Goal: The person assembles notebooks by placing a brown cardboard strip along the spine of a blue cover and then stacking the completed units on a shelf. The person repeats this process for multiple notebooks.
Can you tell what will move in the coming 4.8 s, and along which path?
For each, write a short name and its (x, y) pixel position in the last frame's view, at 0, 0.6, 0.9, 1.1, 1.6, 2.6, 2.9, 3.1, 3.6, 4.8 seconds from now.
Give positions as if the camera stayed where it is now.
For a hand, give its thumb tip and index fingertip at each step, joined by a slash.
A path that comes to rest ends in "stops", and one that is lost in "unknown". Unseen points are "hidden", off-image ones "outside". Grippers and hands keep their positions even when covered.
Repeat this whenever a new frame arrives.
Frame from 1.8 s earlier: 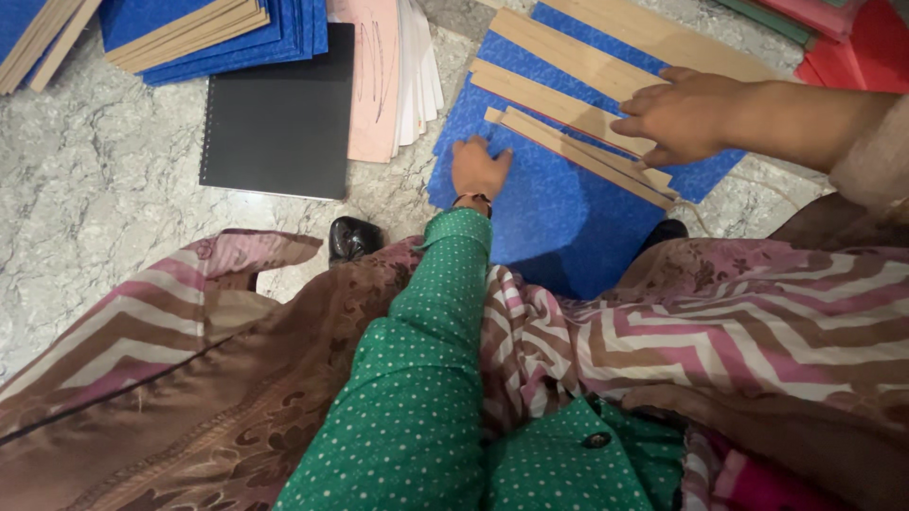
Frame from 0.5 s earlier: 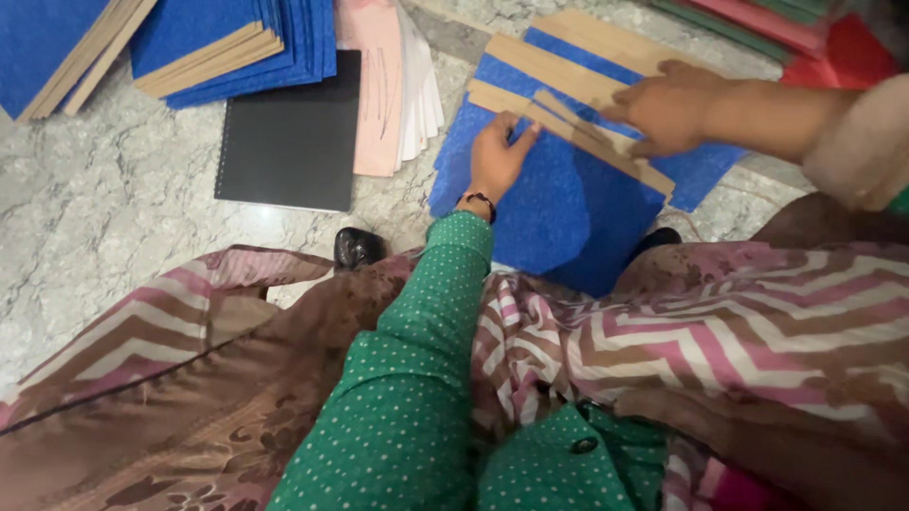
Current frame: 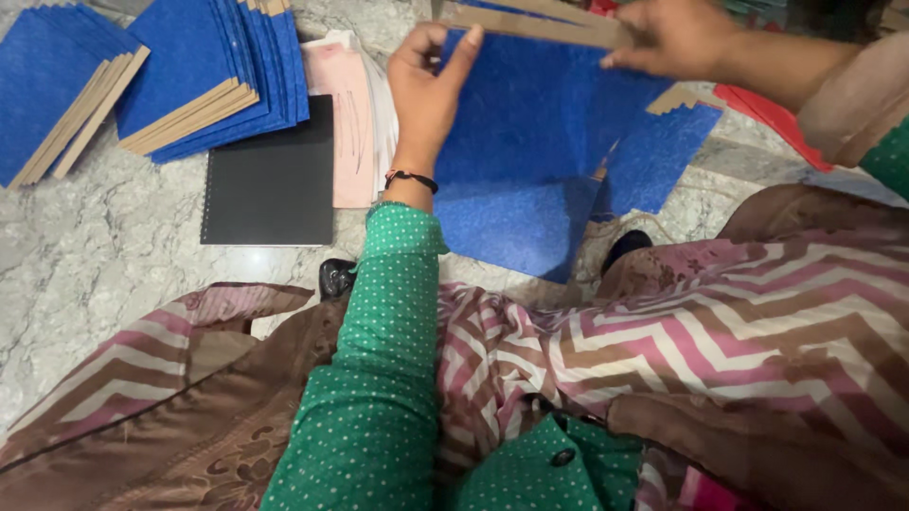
bunch of blue covers with brown spines: (528, 97) (539, 96) (539, 95) (540, 79) (552, 94) (542, 87) outside outside hidden hidden
left hand: (474, 35)/(460, 49) (513, 69)/(496, 63) (519, 69)/(508, 68) (536, 49)/(518, 21) (549, 119)/(538, 56) (532, 94)/(525, 94) (519, 40)/(504, 41) outside outside unknown
right hand: (611, 67)/(625, 50) (625, 66)/(619, 59) (615, 70)/(618, 60) (627, 55)/(625, 42) (623, 49)/(622, 46) (641, 33)/(646, 27) outside outside unknown

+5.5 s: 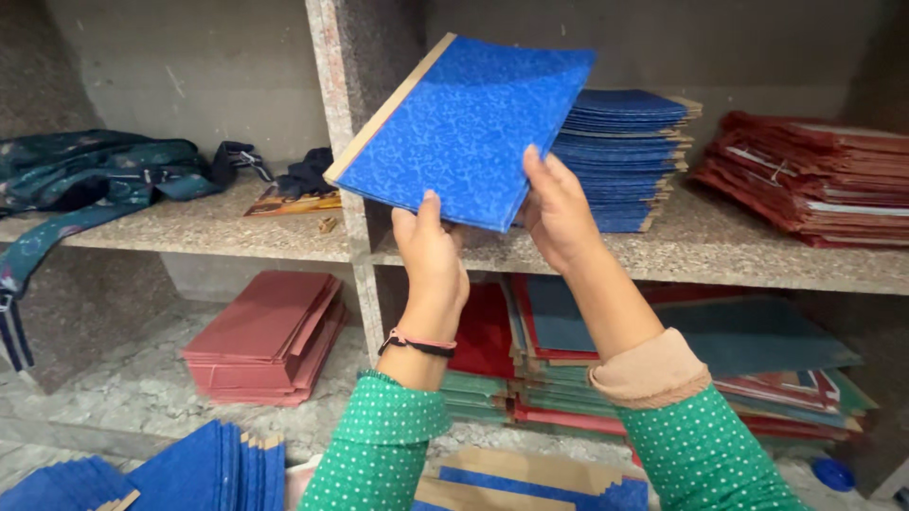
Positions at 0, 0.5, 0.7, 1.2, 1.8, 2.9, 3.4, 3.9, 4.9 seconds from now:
bunch of blue covers with brown spines: (462, 131) (435, 136) (428, 127) (451, 93) (464, 91) hidden hidden hidden hidden
left hand: (428, 196)/(423, 179) (440, 174)/(421, 159) (427, 170)/(409, 153) (406, 168)/(374, 157) (393, 169)/(372, 160) (444, 374)/(405, 338) outside outside outside
right hand: (529, 156)/(505, 148) (474, 199)/(519, 134) (479, 172)/(516, 122) (493, 118)/(520, 75) (469, 184)/(477, 99) (411, 440)/(379, 399) (428, 485)/(388, 448) (490, 501)/(454, 470) outside/(492, 488)

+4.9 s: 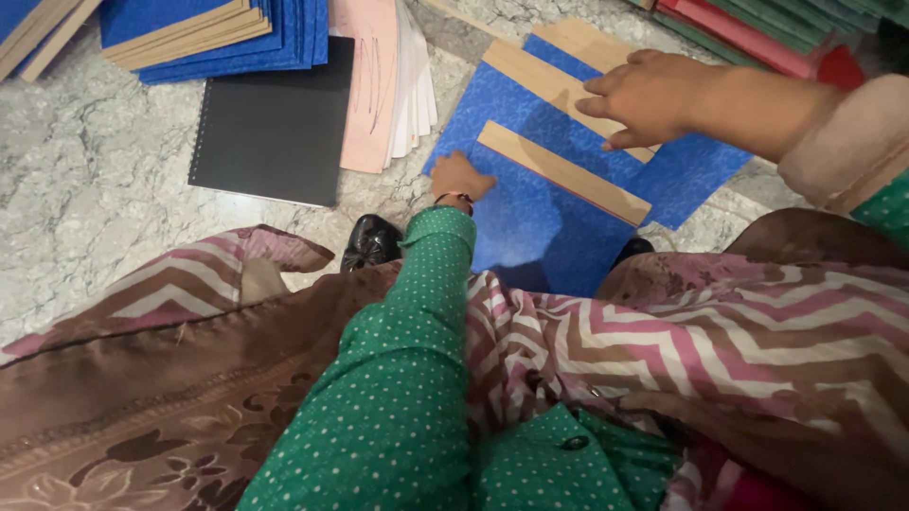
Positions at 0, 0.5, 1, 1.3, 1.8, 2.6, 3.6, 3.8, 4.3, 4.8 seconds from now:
bunch of blue covers with brown spines: (540, 216) (541, 220) (556, 209) (576, 213) (608, 22) outside hidden hidden hidden hidden
left hand: (495, 180)/(459, 158) (497, 182)/(457, 163) (533, 152)/(508, 133) (582, 139)/(572, 123) outside outside unknown
right hand: (612, 149)/(581, 107) (612, 150)/(583, 108) (612, 134)/(589, 98) (610, 113)/(595, 75) outside outside unknown

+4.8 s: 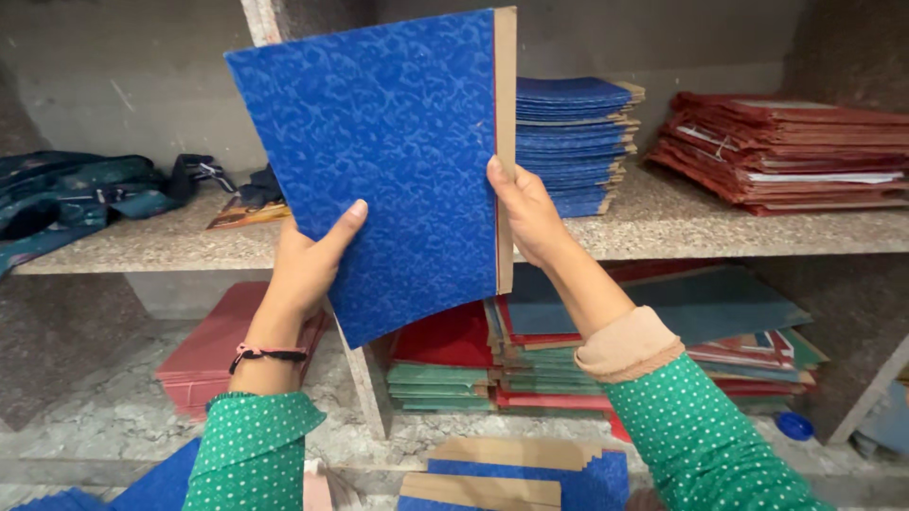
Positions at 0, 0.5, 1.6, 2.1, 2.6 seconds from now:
bunch of blue covers with brown spines: (395, 168) (319, 143) (543, 96) (561, 97) (571, 88)
left hand: (359, 207)/(354, 192) (289, 171)/(278, 155) (434, 209)/(427, 181) (434, 204)/(426, 177) (415, 203)/(407, 180)
right hand: (494, 161)/(465, 165) (484, 187)/(471, 187) (579, 81)/(570, 84) (551, 136)/(604, 103) (501, 160)/(530, 96)

